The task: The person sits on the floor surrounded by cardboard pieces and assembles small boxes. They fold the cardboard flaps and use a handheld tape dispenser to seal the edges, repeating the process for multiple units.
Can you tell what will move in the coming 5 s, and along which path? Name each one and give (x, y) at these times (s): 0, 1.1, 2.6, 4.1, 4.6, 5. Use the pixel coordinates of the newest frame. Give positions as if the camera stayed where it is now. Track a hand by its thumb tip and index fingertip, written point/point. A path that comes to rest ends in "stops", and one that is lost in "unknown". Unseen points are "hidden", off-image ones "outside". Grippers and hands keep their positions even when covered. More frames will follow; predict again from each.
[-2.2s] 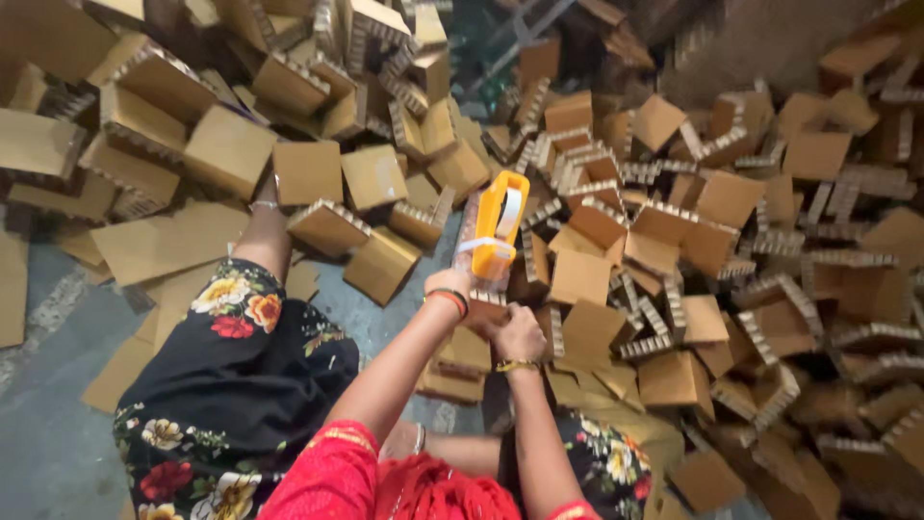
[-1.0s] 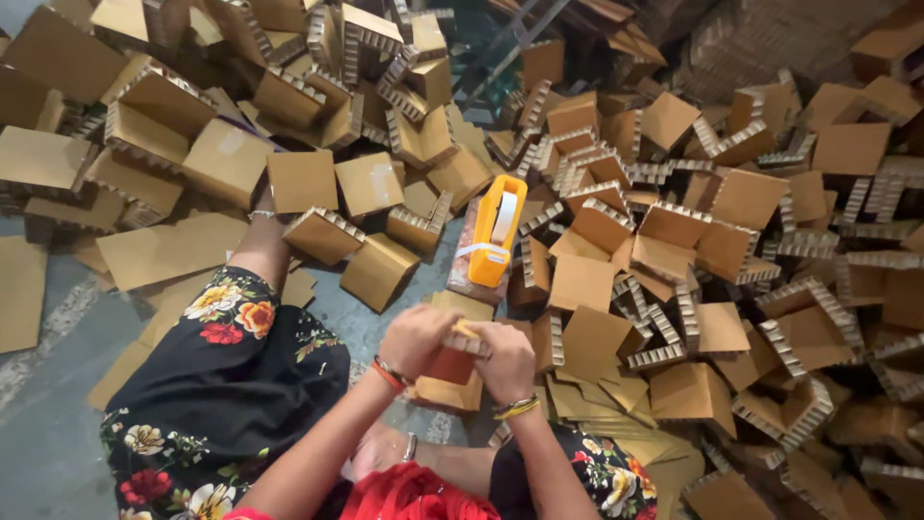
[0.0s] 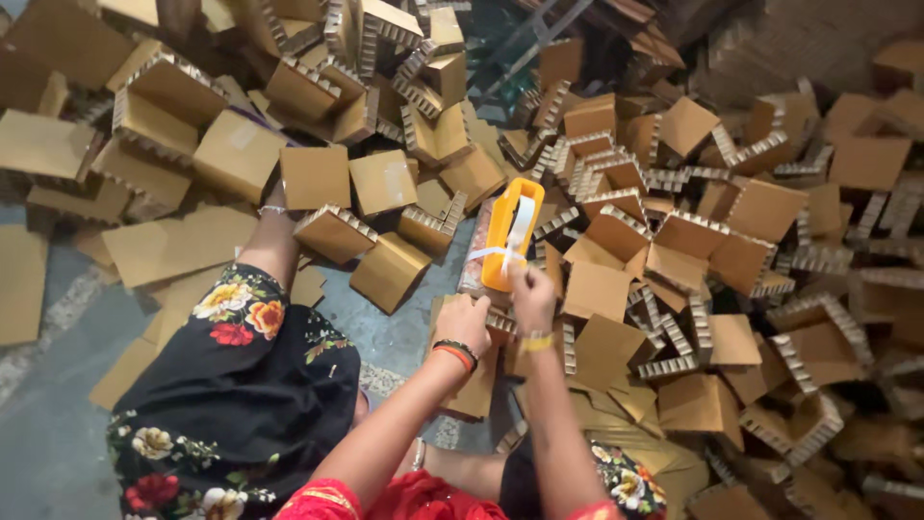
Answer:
honeycomb cardboard corner piece: hidden hidden (514, 307) (462, 371) (466, 362) (462, 346)
thin flat cardboard sheet: hidden hidden hidden hidden (512, 398) (481, 378)
left hand: (478, 321)/(483, 306) (475, 317)/(488, 305) (445, 329)/(447, 298) (448, 358)/(452, 335) (456, 350)/(456, 326) (453, 350)/(458, 328)
right hand: (514, 266)/(513, 287) (503, 273)/(503, 282) (533, 352)/(532, 335) (547, 374)/(531, 337) (546, 390)/(546, 379) (507, 385)/(502, 390)

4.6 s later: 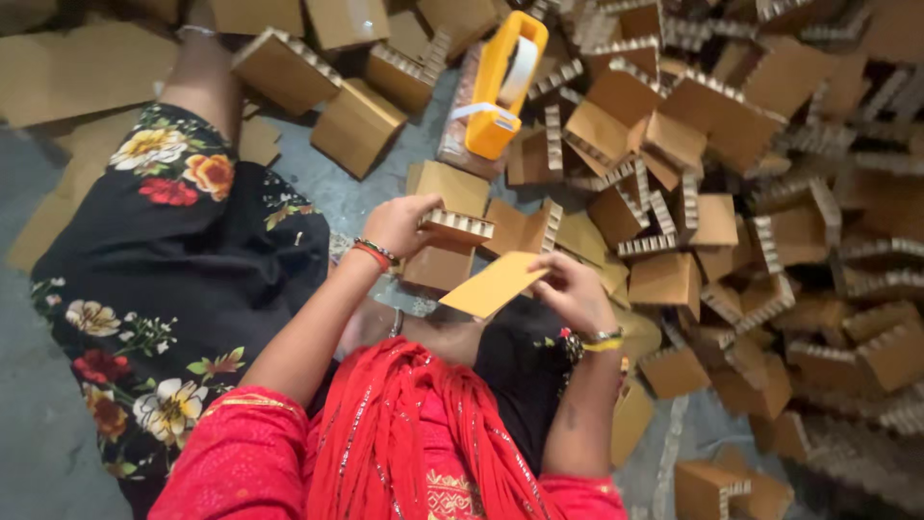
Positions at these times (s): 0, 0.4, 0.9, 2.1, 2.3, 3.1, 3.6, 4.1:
honeycomb cardboard corner piece: (448, 246) (443, 227) (426, 232) (472, 195) (473, 186) (477, 189) (466, 229) (438, 192)
thin flat cardboard sheet: (495, 285) (459, 261) (455, 254) hidden hidden hidden hidden hidden
left hand: (437, 231)/(438, 206) (433, 231)/(440, 208) (430, 232)/(442, 204) (441, 194)/(455, 179) (439, 185)/(458, 169) (446, 160)/(450, 163) (451, 206)/(466, 198) (409, 195)/(401, 171)
right hand: (532, 280)/(532, 268) (486, 270)/(480, 274) (465, 273)/(469, 272) (487, 191)/(499, 174) (518, 112)/(514, 118) (468, 197)/(498, 193) (480, 204)/(477, 204) (483, 216)/(473, 204)

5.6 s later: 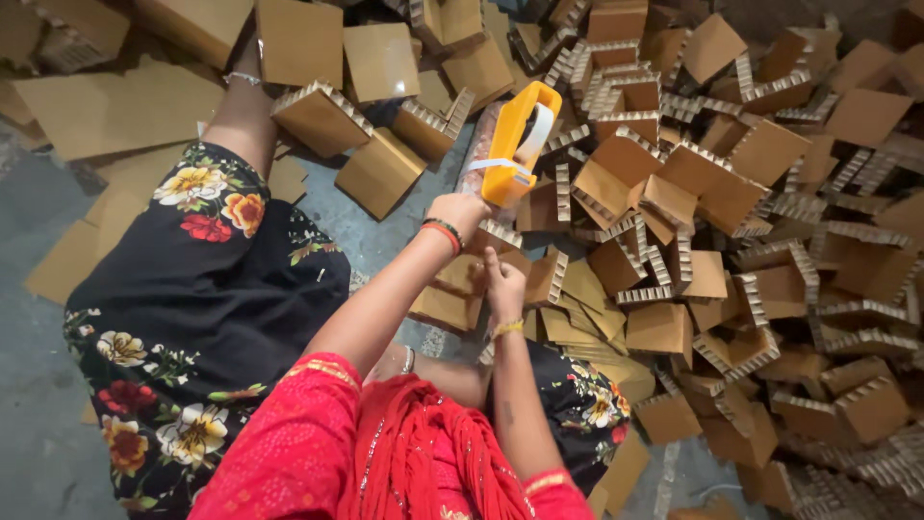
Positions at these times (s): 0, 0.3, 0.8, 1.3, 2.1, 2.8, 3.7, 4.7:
honeycomb cardboard corner piece: (494, 241) (494, 241) (476, 274) (475, 275) (495, 241) (499, 241) (477, 290) hidden
honeycomb cardboard corner piece: (541, 277) (541, 277) (541, 277) (541, 277) (541, 277) (541, 277) (541, 277) (494, 305)
left hand: (475, 226)/(483, 220) (478, 218)/(486, 219) (473, 257)/(479, 250) (467, 262)/(484, 246) (475, 234)/(486, 222) (487, 233)/(494, 220) (466, 298)/(474, 296) (433, 263)/(450, 231)
right hand: (489, 248)/(484, 274) (482, 249)/(516, 237) (495, 253)/(494, 250) (476, 291)/(496, 255) (525, 157)/(520, 163) (493, 261)/(508, 266) (492, 270)/(487, 264) (506, 283)/(508, 260)

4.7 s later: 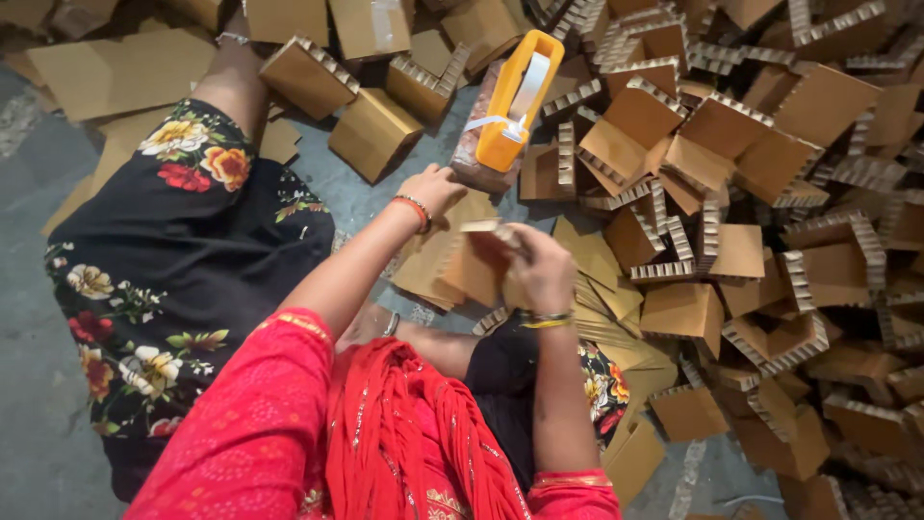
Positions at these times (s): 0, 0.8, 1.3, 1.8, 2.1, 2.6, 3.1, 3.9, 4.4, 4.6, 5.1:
honeycomb cardboard corner piece: (481, 260) (449, 249) (462, 249) (462, 244) (463, 239) (436, 256) (456, 210) (437, 206) (447, 214) (473, 225) (493, 200)
thin flat cardboard sheet: hidden hidden hidden (594, 235) (675, 232) (487, 237) (470, 268) (486, 245) (477, 256) (464, 259) hidden
left hand: (442, 228)/(462, 196) (453, 255)/(457, 225) (431, 238)/(452, 218) (431, 239)/(454, 219) (431, 237)/(452, 214) (437, 236)/(444, 222) (439, 227)/(448, 204) (446, 232)/(451, 203) (433, 226)/(461, 205) (452, 255)/(464, 209) (470, 187)/(466, 190)
right hand: (510, 249)/(513, 224) (468, 245)/(470, 215) (556, 260)/(580, 227) (657, 235)/(652, 234) (709, 257)/(709, 249) (524, 248)/(515, 249) (488, 257)/(509, 238) (505, 236)/(505, 231) (474, 255)/(500, 225) (469, 235)/(491, 216) (478, 220)/(495, 202)

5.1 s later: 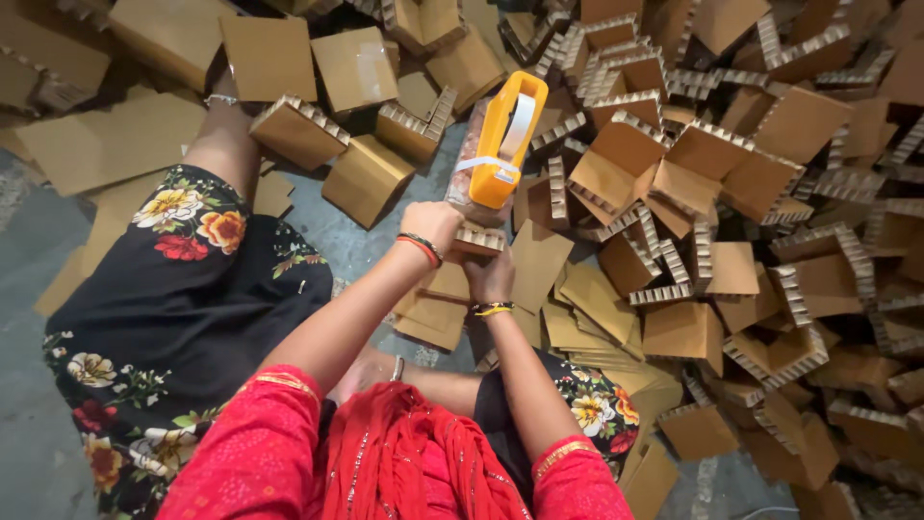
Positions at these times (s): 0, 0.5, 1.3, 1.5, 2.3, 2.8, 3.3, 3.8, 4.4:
honeycomb cardboard corner piece: (475, 241) (485, 237) (491, 243) (491, 240) (443, 231) (450, 254) (466, 250) (485, 229) (482, 231)
left hand: (452, 224)/(449, 227) (456, 217)/(457, 222) (466, 223)/(467, 228) (468, 225)/(465, 231) (421, 251)/(407, 234) (442, 263)/(442, 218) (444, 239)/(450, 235) (472, 211)/(476, 211) (458, 222)/(477, 213)
right hand: (464, 255)/(478, 237) (518, 157)/(515, 178) (489, 207)/(490, 211) (490, 216)/(495, 225) (453, 272)/(474, 244) (466, 261)/(476, 238) (517, 162)/(512, 169) (486, 245)/(482, 268) (487, 199)/(489, 211)

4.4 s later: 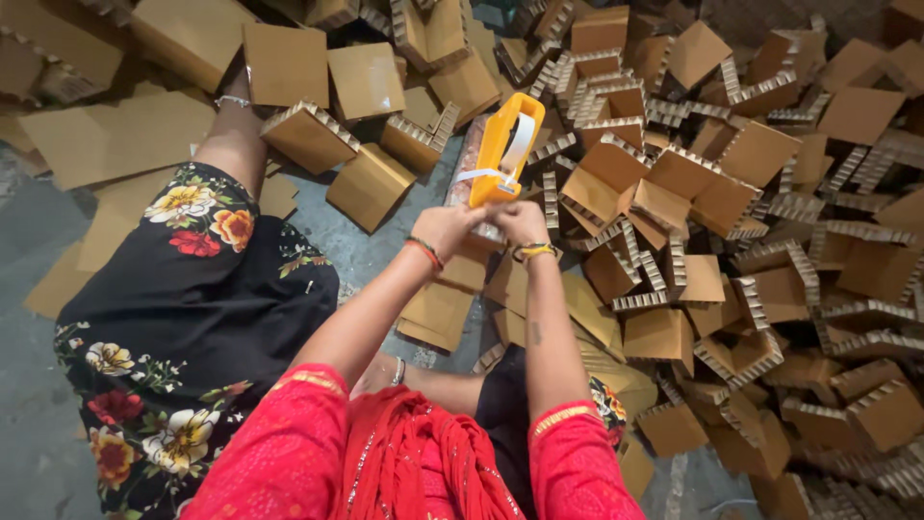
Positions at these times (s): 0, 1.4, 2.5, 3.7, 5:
honeycomb cardboard corner piece: (543, 202) (543, 202) (543, 202) (543, 202) (436, 280)
left hand: (463, 224)/(481, 217) (464, 235)/(472, 225) (473, 236)/(471, 223) (321, 150)/(310, 125) (436, 227)/(437, 210)
right hand: (490, 205)/(490, 216) (511, 171)/(513, 190) (498, 209)/(484, 208) (523, 240)/(536, 216) (466, 278)/(470, 256)

